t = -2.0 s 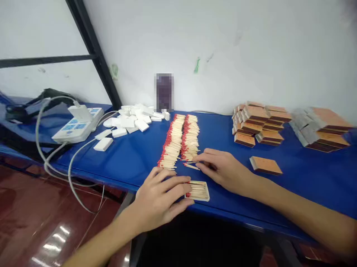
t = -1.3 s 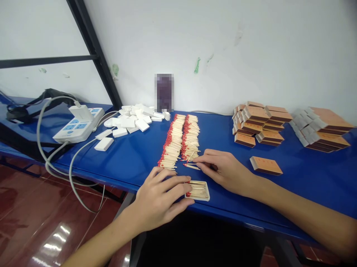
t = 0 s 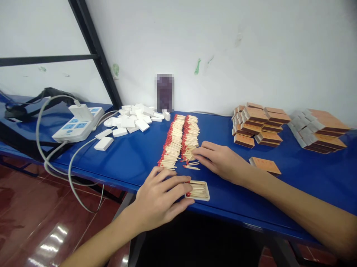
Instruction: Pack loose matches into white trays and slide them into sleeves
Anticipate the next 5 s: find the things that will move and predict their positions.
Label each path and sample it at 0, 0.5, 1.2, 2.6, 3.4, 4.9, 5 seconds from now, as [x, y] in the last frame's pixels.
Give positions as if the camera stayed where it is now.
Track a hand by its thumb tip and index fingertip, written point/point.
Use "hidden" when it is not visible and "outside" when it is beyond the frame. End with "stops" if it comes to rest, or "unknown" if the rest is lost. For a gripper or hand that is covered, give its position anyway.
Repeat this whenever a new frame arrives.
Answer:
small bunch of matches: [192, 166] [192, 166] [192, 166] [192, 170] [199, 169] [195, 189] [195, 190]
left hand: [193, 198]/[191, 190] [193, 198]/[192, 190] [192, 197]/[191, 190] [191, 195]/[192, 183] [190, 194]/[190, 182] [193, 199]/[191, 189] [194, 200]/[191, 189]
right hand: [197, 157]/[193, 156] [197, 158]/[196, 161] [197, 158]/[197, 161] [197, 170]/[198, 173] [206, 171]/[211, 174] [200, 188]/[206, 194] [200, 190]/[208, 196]

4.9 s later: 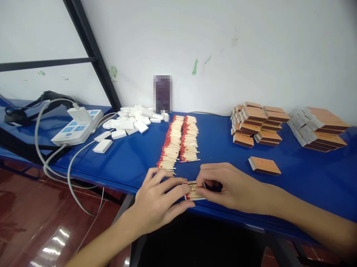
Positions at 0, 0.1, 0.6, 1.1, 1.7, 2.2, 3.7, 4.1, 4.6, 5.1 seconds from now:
orange matchbox sleeve: [265, 165] [265, 165] [265, 165] [265, 165] [249, 179] [235, 190] [292, 164] [338, 134] [338, 129] [340, 129]
left hand: [193, 200]/[190, 190] [194, 202]/[191, 190] [193, 200]/[190, 189] [193, 201]/[191, 189] [183, 194]/[196, 188] [182, 194]/[196, 191] [199, 240]/[191, 190] [196, 230]/[190, 192] [188, 221]/[187, 191] [187, 210]/[185, 190]
right hand: [199, 189]/[206, 195] [199, 191]/[208, 197] [197, 190]/[203, 195] [201, 192]/[207, 195] [230, 163]/[225, 158] [229, 196]/[219, 177] [290, 175]/[284, 162] [337, 138]/[329, 132] [329, 135]/[321, 132] [288, 143]/[277, 137]

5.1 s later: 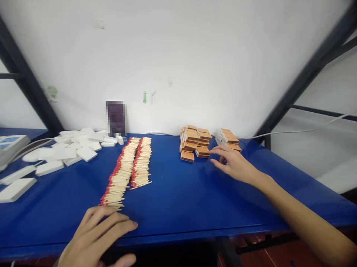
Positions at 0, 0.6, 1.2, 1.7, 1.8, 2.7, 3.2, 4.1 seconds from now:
orange matchbox sleeve: [202, 151] [204, 157] [202, 176] stops
empty white tray: hidden [92, 153] [140, 233] stops
left hand: [134, 253]/[134, 227] [76, 163]/[103, 154] [134, 244]/[149, 222] [136, 245]/[144, 225] [135, 245]/[144, 225] [136, 244]/[143, 225] [135, 244]/[143, 225] [137, 245]/[143, 228]
right hand: [214, 159]/[209, 154] [212, 167]/[205, 161] [161, 186]/[160, 185] [151, 191]/[153, 195] [149, 191]/[150, 195] [149, 192]/[148, 195] [152, 196]/[151, 199] [151, 192]/[151, 196]

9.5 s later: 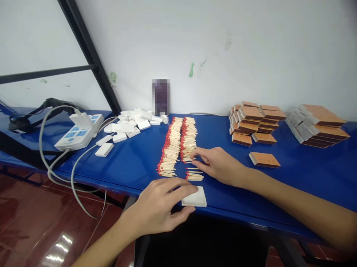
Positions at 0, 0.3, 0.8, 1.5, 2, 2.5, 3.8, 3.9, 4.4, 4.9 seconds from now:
right hand: [194, 161]/[192, 162] [194, 161]/[192, 163] [195, 162]/[194, 164] [196, 166]/[198, 169] [195, 167]/[198, 170] [196, 169]/[198, 172] [194, 177]/[202, 174] [194, 179]/[202, 174] [194, 177]/[200, 175] [195, 178]/[199, 177]

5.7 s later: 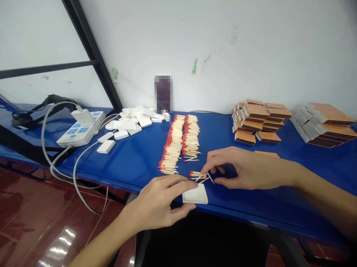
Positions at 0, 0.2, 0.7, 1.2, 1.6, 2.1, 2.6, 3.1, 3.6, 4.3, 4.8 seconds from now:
empty white tray: [195, 194] [196, 197] [199, 202] [198, 199] [195, 193] [195, 194] [196, 193] [195, 194] [195, 195] [195, 193] [195, 192]
left hand: [193, 204]/[199, 188] [193, 207]/[200, 192] [195, 214]/[202, 193] [195, 210]/[200, 192] [192, 203]/[198, 182] [192, 202]/[199, 185] [192, 202]/[197, 184] [192, 202]/[199, 183] [191, 203]/[198, 187] [192, 202]/[198, 185] [192, 200]/[197, 182]
right hand: [218, 182]/[205, 179] [222, 178]/[204, 172] [209, 175]/[210, 179] [210, 179]/[211, 181] [213, 181]/[213, 184] [211, 181]/[213, 183] [210, 180]/[213, 184] [205, 180]/[204, 183] [200, 176]/[199, 169] [204, 177]/[205, 179] [200, 170]/[197, 173]

